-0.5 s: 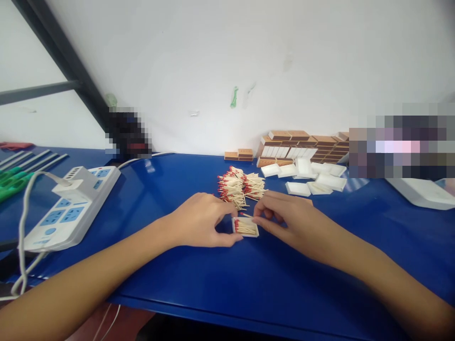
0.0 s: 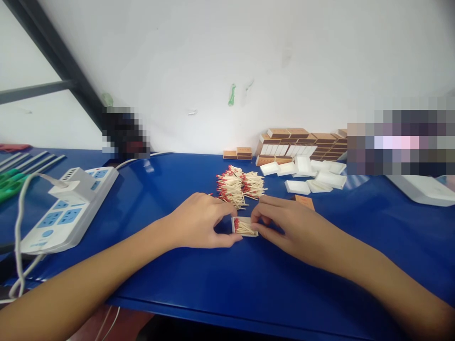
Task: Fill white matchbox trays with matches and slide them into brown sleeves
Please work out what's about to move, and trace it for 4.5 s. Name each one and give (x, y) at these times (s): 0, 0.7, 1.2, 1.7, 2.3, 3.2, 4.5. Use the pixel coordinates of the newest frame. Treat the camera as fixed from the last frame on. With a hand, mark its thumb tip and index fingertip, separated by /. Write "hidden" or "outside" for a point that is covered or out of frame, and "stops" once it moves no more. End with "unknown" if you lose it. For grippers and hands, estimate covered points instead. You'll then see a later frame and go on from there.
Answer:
right hand: (258, 223)/(259, 228) (254, 229)/(257, 233) (251, 230)/(254, 237) (255, 229)/(260, 236) (251, 232)/(263, 239) (266, 198)/(268, 199) (253, 214)/(254, 220)

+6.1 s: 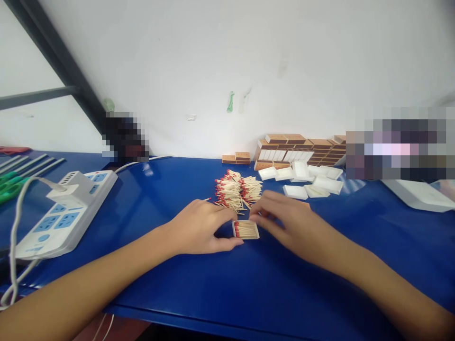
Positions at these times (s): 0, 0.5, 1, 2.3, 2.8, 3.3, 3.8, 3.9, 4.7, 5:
right hand: (257, 213)/(259, 220) (258, 213)/(268, 216) (266, 210)/(271, 215) (262, 209)/(261, 212) (262, 207)/(264, 212) (251, 218)/(253, 223) (261, 210)/(270, 217) (259, 209)/(265, 214) (263, 210)/(268, 215) (263, 209)/(267, 210)

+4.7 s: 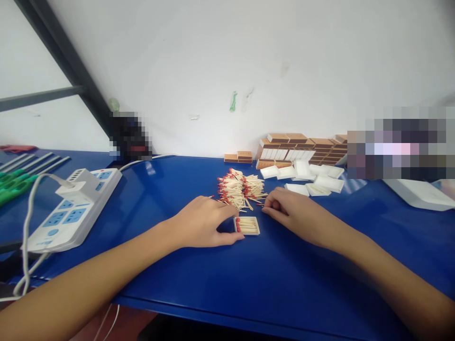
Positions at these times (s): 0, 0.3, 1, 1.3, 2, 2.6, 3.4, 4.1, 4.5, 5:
white matchbox tray: (247, 225) (247, 224) (247, 224) (246, 221) (244, 219) (249, 222) (250, 220) (243, 202) (246, 199) (245, 196)
brown matchbox sleeve: hidden hidden hidden hidden hidden hidden hidden (313, 213) (283, 200) (268, 195)
left hand: (242, 236)/(233, 223) (241, 235)/(233, 221) (242, 235)/(234, 221) (241, 231)/(233, 218) (239, 230)/(233, 215) (244, 234)/(237, 219) (244, 230)/(239, 214) (239, 213)/(235, 197) (240, 211)/(235, 197) (240, 209)/(236, 191)
right hand: (265, 207)/(269, 213) (265, 206)/(269, 207) (272, 202)/(276, 208) (266, 204)/(268, 210) (271, 207)/(273, 207) (261, 198)/(253, 200) (271, 192)/(270, 196) (302, 208)/(317, 212) (287, 194)/(300, 206) (272, 188)/(284, 205)

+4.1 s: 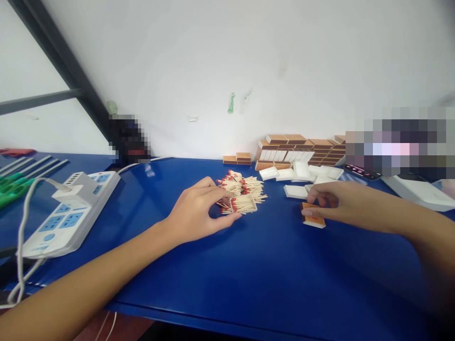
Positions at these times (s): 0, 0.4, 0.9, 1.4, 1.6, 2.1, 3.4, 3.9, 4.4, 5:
brown matchbox sleeve: (314, 214) (283, 201) (268, 197) (271, 199) (271, 198) (268, 202) (251, 203) (228, 153) (232, 154) (232, 154)
white matchbox tray: (299, 189) (299, 189) (299, 189) (299, 189) (299, 189) (299, 189) (299, 189) (299, 189) (299, 189) (285, 204)
left hand: (238, 215)/(234, 199) (240, 213)/(234, 199) (239, 211)/(235, 192) (241, 212)/(237, 194) (241, 212)/(236, 193) (241, 217)/(237, 196) (247, 223)/(247, 194) (224, 156)/(223, 150) (225, 163)/(224, 153) (211, 190)/(210, 188)
right hand: (302, 209)/(318, 213) (287, 195)/(300, 208) (272, 190)/(284, 207) (272, 192)/(286, 210) (272, 192)/(289, 212) (270, 197)/(288, 212) (254, 204)/(259, 221) (280, 181)/(283, 197) (300, 178)/(304, 185) (290, 211)/(292, 214)

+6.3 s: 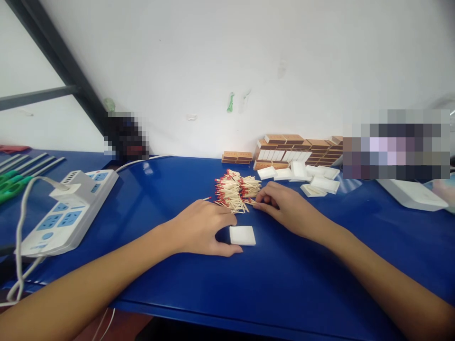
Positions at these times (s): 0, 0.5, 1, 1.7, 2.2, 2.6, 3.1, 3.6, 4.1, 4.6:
small bunch of red-tipped matches: (252, 202) (255, 205) (258, 208) (246, 228) (245, 231) (244, 233) (246, 240) stops
small bunch of red-tipped matches: hidden hidden hidden hidden hidden hidden hidden (244, 200) (246, 201) (256, 209)
left hand: (240, 250)/(232, 230) (243, 244)/(232, 226) (242, 238)/(232, 221) (244, 239)/(231, 225) (239, 240)/(229, 228) (242, 242)/(232, 227) (245, 252)/(235, 233) (243, 250)/(235, 232) (243, 246)/(234, 229) (242, 241)/(229, 226)
right hand: (255, 204)/(260, 206) (258, 205)/(263, 208) (260, 206)/(266, 210) (246, 226)/(252, 226) (259, 226)/(258, 227) (254, 227)/(255, 233) (250, 206)/(257, 209) (246, 203)/(253, 209) (249, 204)/(256, 210) (259, 209)/(265, 215)

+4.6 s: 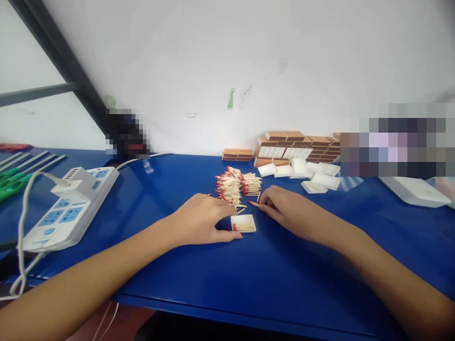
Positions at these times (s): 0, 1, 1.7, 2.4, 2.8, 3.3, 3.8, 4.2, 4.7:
white matchbox tray: (243, 224) (241, 220) (236, 223) (244, 224) (246, 230) (244, 219) (250, 236) (247, 232) (242, 217)
small bunch of red-tipped matches: (256, 205) (244, 218) hidden hidden hidden hidden hidden hidden hidden
left hand: (242, 236)/(230, 221) (240, 232)/(224, 222) (234, 231)/(227, 222) (241, 236)/(234, 223) (243, 243)/(236, 228) (243, 231)/(233, 219) (246, 248)/(238, 232) (244, 244)/(234, 229) (241, 229)/(231, 218)
right hand: (260, 204)/(265, 211) (248, 220)/(249, 226) (255, 199)/(261, 206) (262, 200)/(264, 205) (256, 202)/(258, 207) (259, 201)/(263, 207) (257, 190)/(252, 182) (254, 187)/(253, 187) (255, 189)/(257, 191)

